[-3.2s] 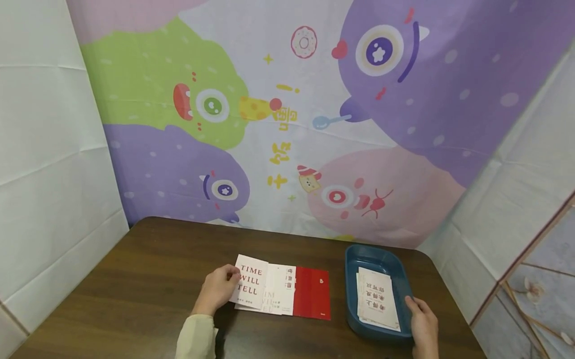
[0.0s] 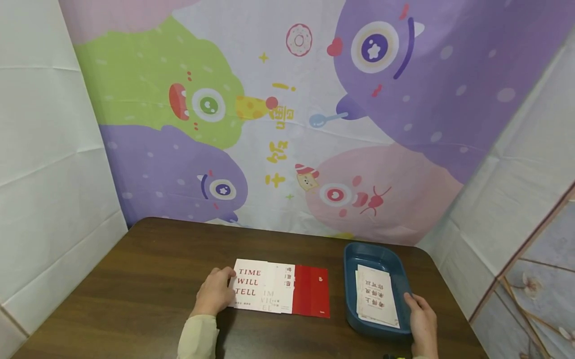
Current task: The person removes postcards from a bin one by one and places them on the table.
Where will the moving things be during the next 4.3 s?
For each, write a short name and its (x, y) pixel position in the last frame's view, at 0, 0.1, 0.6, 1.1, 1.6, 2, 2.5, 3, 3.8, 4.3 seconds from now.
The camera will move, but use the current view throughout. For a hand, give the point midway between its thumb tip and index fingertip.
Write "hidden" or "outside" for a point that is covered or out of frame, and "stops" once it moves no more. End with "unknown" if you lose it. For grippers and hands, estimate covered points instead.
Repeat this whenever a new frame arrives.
white postcard with three lines of red Chinese text: (376, 295) (376, 295) (376, 295) (376, 295) (381, 291) (381, 294) (379, 294) (379, 291) (382, 287) (386, 281)
left hand: (233, 278) (234, 278) (267, 271) (381, 304) (373, 299) (373, 300) (372, 302) (373, 301) (374, 291) (373, 282)

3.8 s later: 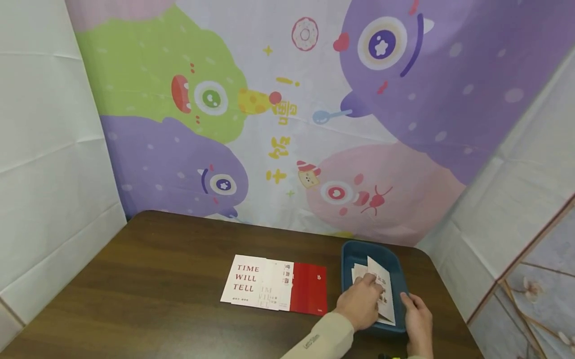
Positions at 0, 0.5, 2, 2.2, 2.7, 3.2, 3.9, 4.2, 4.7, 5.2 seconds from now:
white postcard with three lines of red Chinese text: (381, 287) (385, 281) (335, 276) (320, 270) (268, 245) (231, 256) (234, 276) stops
left hand: (372, 291) (372, 282) (316, 267) (302, 261) (249, 239) (213, 245) (219, 260) (219, 263) (218, 269) (221, 270)

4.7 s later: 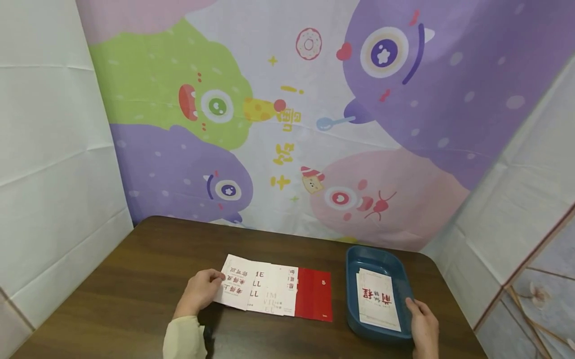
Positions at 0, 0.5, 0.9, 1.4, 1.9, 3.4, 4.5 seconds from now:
left hand: (223, 274) (226, 274) (227, 275) (229, 276) (233, 286) (349, 288) (375, 305)

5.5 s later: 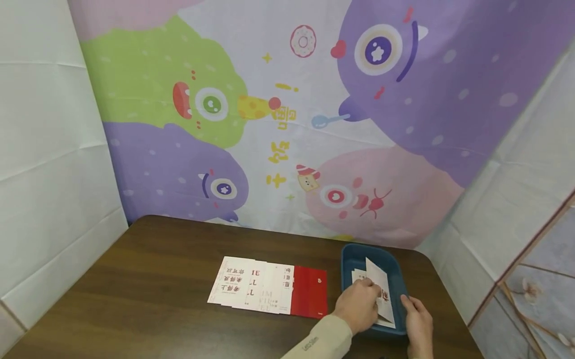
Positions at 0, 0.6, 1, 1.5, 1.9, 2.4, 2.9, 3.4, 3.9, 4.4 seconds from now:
white postcard with large red 前程 characters: (380, 288) (386, 283) (390, 270) (359, 247) (331, 248) (275, 242) (234, 238) (216, 251) (224, 266) (227, 275)
left hand: (371, 292) (369, 283) (369, 270) (336, 254) (308, 253) (252, 249) (214, 245) (199, 251) (207, 265) (210, 272)

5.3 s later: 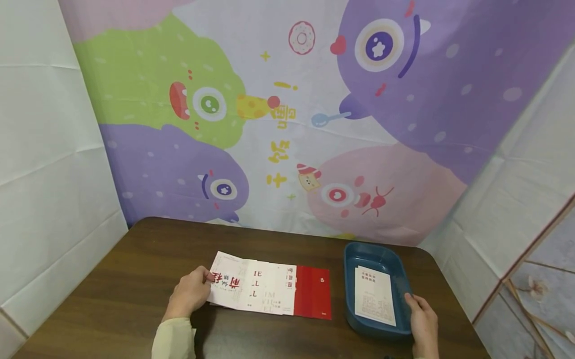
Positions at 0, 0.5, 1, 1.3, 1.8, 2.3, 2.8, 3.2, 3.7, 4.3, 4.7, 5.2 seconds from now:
white postcard with small red heading and faint drawing: (375, 296) (375, 296) (375, 296) (375, 296) (375, 296) (375, 296) (375, 296) (375, 296) (377, 290) (380, 295) (378, 287) (378, 282)
left hand: (211, 277) (211, 276) (213, 276) (213, 277) (214, 275) (213, 278) (234, 271) (370, 297) (378, 300) (373, 301) (378, 298) (376, 286)

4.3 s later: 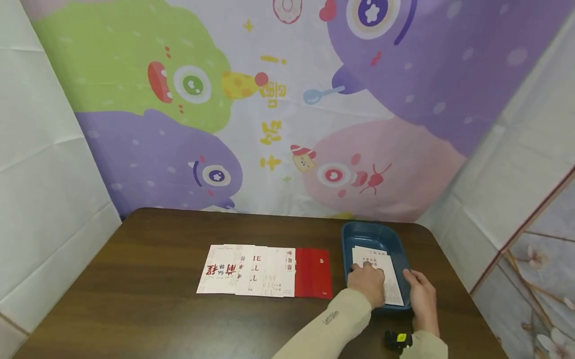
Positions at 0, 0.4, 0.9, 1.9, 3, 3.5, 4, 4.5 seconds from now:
white postcard with small red heading and faint drawing: (379, 275) (377, 268) (376, 263) (314, 237) (212, 265) stops
left hand: (372, 281) (376, 278) (375, 266) (289, 240) (198, 259) (194, 262) stops

